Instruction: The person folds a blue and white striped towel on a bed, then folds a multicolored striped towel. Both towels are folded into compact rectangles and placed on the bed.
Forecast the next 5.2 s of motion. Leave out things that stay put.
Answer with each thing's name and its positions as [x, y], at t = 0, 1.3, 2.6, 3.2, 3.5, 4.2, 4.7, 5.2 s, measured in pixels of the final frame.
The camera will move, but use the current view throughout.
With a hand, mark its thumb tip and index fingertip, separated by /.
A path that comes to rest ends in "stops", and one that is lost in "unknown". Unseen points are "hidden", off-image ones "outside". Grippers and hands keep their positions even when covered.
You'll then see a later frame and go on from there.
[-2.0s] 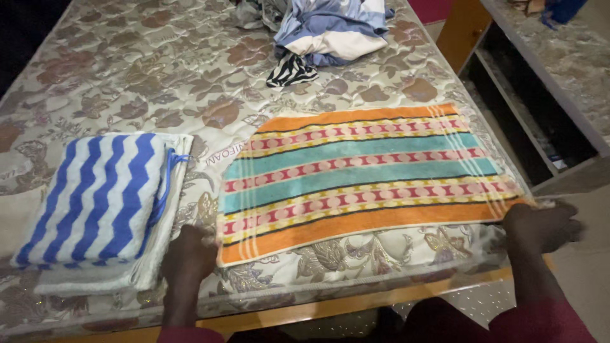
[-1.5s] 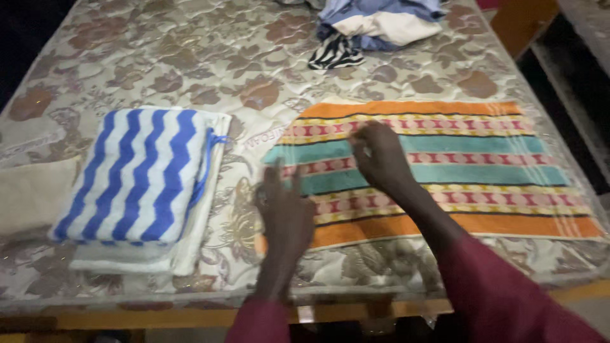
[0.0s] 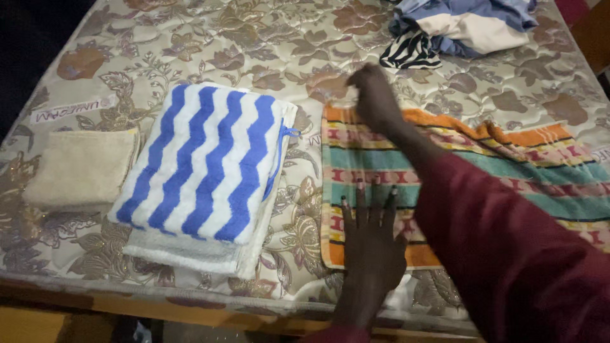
multicolored striped towel: [496, 181] [457, 183] [447, 178] [450, 188] [447, 188] [457, 186] [451, 179] [443, 183]
left hand: [405, 231]/[390, 189] [407, 233]/[390, 189] [431, 166]/[426, 122] [435, 160]/[416, 121] [434, 160]/[415, 124] [368, 124]/[369, 93] [340, 117]/[363, 89] [321, 104]/[341, 97]
right hand: [366, 97]/[350, 86] [448, 91]/[444, 88] [537, 153]/[544, 119] [574, 156]/[598, 139] [594, 170]/outside [600, 160]/[593, 155] [599, 158]/[602, 153] [590, 160]/[594, 155]

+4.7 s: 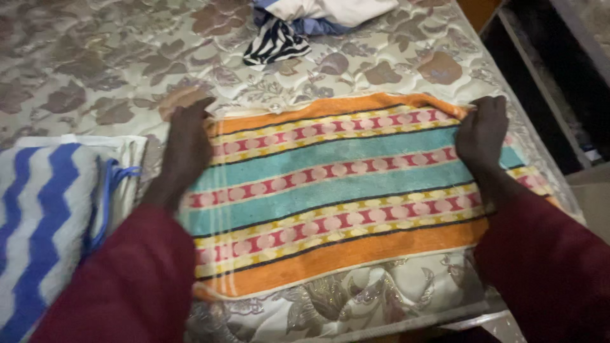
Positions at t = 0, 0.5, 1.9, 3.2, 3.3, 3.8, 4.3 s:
multicolored striped towel: [348, 169] [342, 173] [343, 172] [353, 171] [355, 173] [343, 158] [340, 156]
left hand: [200, 138]/[212, 102] [179, 126]/[203, 112] [171, 101]/[168, 94] [185, 110]/[176, 111] [182, 110]/[172, 111] [190, 111]/[175, 94] [236, 100]/[228, 94]
right hand: [472, 115]/[474, 110] [466, 119]/[468, 113] [463, 120]/[466, 112] [491, 66]/[501, 67] [494, 59]/[502, 64] [475, 87]/[482, 76] [440, 71]/[458, 62]

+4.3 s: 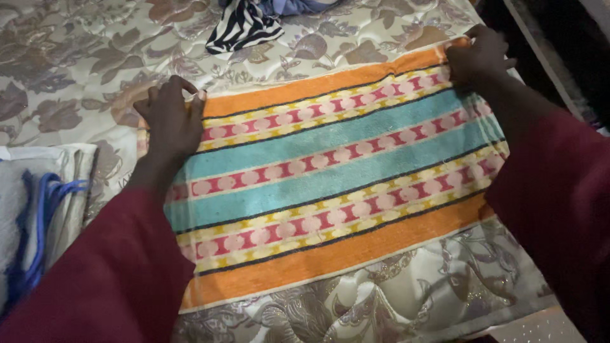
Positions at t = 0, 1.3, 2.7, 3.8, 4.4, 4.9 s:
multicolored striped towel: [334, 156] [333, 159] [343, 169] [341, 165] [342, 161] [347, 160]
left hand: [204, 97]/[194, 90] [212, 189]/[179, 149] [152, 297]/[112, 284] [163, 284]/[122, 264] [135, 285]/[101, 261] [142, 292]/[102, 281]
right hand: [449, 49]/[470, 38] [477, 156]/[498, 121] [585, 210]/[606, 214] [503, 204]/[542, 187] [530, 209]/[564, 194] [553, 206]/[573, 201]

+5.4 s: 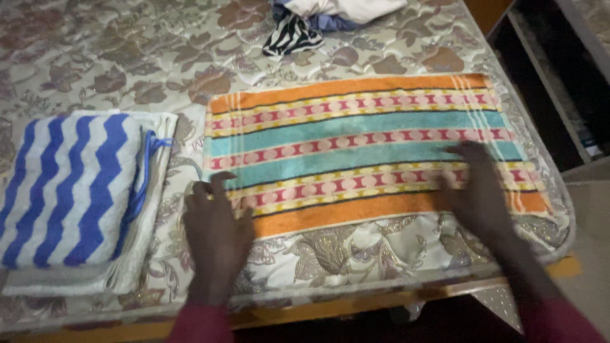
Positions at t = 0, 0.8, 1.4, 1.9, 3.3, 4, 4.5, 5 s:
left hand: [245, 213]/[219, 184] [318, 247]/[322, 207] [297, 238]/[315, 202] [284, 233]/[300, 197] [282, 125]/[259, 94] [216, 151]/[189, 134] [206, 218]/[184, 206] [205, 198]/[172, 183]
right hand: [441, 179]/[452, 153] [358, 212]/[355, 176] [430, 223]/[391, 191] [423, 216]/[407, 184] [441, 96]/[450, 73] [388, 129]/[405, 104] [242, 145]/[240, 135] [235, 89]/[237, 88]

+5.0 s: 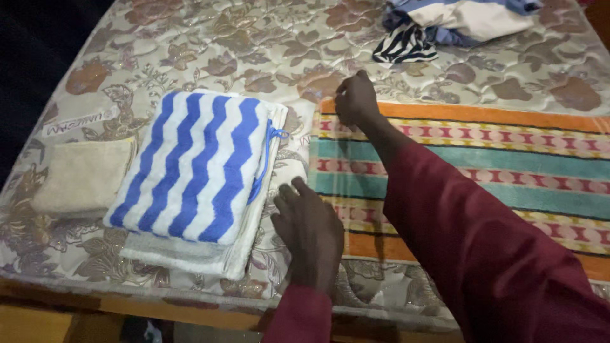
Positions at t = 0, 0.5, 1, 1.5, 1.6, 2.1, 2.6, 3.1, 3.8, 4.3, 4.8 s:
multicolored striped towel: [477, 176] [468, 176] [466, 172] [462, 171] [463, 173] [465, 174] [467, 176] [468, 179] [468, 176] [477, 184] [477, 184]
left hand: [324, 205]/[296, 185] [332, 172]/[315, 156] [335, 97]/[325, 97] [323, 93]/[321, 92] [325, 94]/[323, 92] [325, 97]/[324, 95] [327, 90]/[327, 93] [320, 94]/[319, 92] [317, 93]/[316, 95] [323, 164]/[278, 141] [312, 234]/[287, 225]
right hand: [339, 99]/[342, 98] [343, 109]/[342, 96] [349, 112]/[350, 83] [349, 102]/[351, 96] [349, 101]/[350, 97] [394, 97]/[394, 76] [455, 107]/[455, 100] [465, 103]/[473, 103] [468, 102]/[477, 102] [388, 126]/[382, 115] [308, 118]/[322, 97]

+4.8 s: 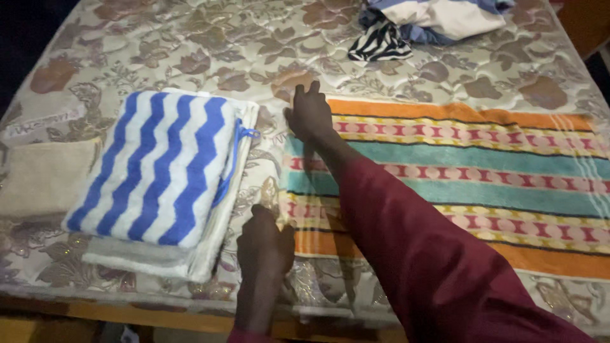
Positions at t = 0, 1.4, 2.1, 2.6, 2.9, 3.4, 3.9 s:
multicolored striped towel: [443, 175] [505, 191] [510, 186] [510, 186] [510, 186] [502, 197] [501, 186]
left hand: [289, 229]/[264, 221] [536, 280]/[539, 254] [460, 272]/[454, 221] [424, 248]/[396, 222] [436, 258]/[407, 222] [393, 265]/[380, 243] [395, 264]/[392, 251]
right hand: [287, 112]/[300, 91] [505, 116]/[504, 107] [503, 162]/[519, 158] [521, 257]/[541, 228] [528, 257]/[549, 237] [500, 224]/[513, 218] [383, 124]/[389, 119]

